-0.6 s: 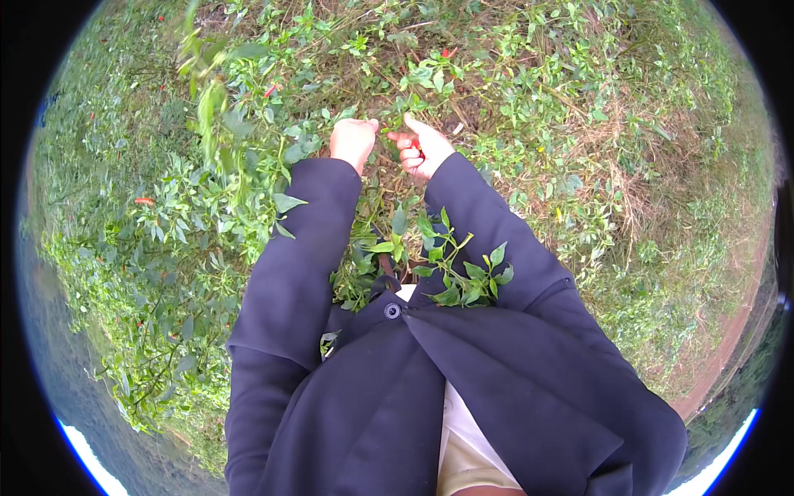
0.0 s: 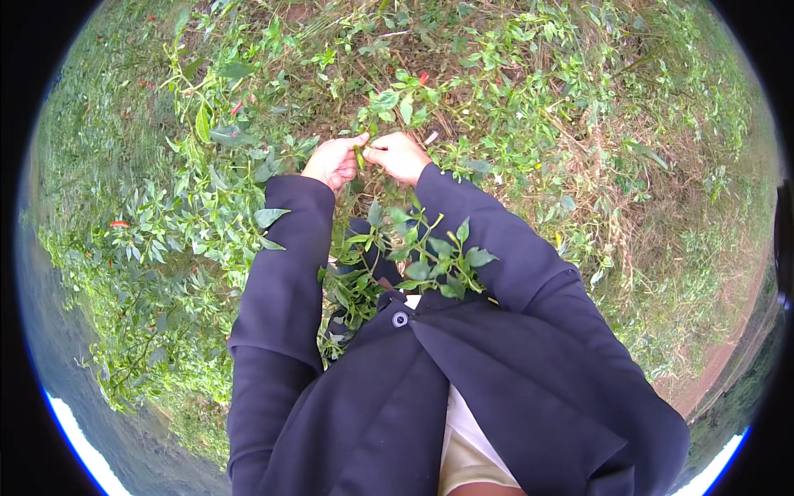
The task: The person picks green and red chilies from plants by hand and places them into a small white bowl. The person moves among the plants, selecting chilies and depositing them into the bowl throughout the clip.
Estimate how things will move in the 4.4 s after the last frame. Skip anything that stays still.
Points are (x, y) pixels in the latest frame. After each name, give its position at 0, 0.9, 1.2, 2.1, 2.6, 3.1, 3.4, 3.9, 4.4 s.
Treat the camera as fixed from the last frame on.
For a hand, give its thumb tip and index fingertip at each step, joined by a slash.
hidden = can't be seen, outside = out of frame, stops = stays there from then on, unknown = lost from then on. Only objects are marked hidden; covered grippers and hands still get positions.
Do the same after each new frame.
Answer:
handful of green and red chilies: (362, 173) (349, 185) hidden hidden hidden hidden hidden (380, 172) hidden
leafy chili plant branch: (372, 129) (324, 128) (330, 138) (341, 152) (332, 161) (329, 159) (336, 160) (346, 146) (399, 103)
left hand: (363, 135)/(353, 147) (348, 154)/(342, 163) (351, 169)/(344, 176) (356, 183)/(346, 192) (349, 190)/(348, 191) (344, 192)/(347, 190) (345, 191)/(341, 195) (345, 171)/(334, 177) (426, 131)/(420, 130)
right hand: (364, 155)/(371, 163) (334, 179)/(337, 188) (360, 145)/(364, 160) (373, 163)/(375, 165) (342, 164)/(349, 186) (334, 178)/(346, 191) (342, 185)/(357, 189) (375, 146)/(368, 158) (566, 153)/(570, 169)

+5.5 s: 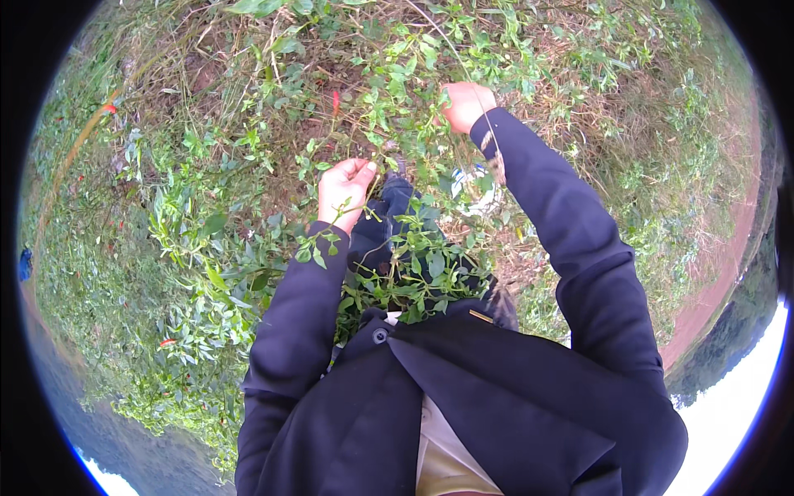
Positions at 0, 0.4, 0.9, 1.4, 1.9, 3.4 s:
handful of green and red chilies: hidden hidden hidden (417, 265) (377, 201) (512, 268)
leafy chili plant branch: (352, 207) (327, 220) (327, 220) (327, 220) (350, 214) (347, 201)
left hand: (371, 166)/(373, 167) (322, 155)/(326, 152) (333, 147)/(312, 146) (337, 151)/(329, 152) (373, 171)/(363, 180) (340, 164)/(346, 177)
right hand: (445, 113)/(450, 111) (457, 121)/(462, 116) (501, 117)/(509, 120) (408, 268)/(397, 265) (368, 183)/(371, 195) (518, 257)/(513, 260)

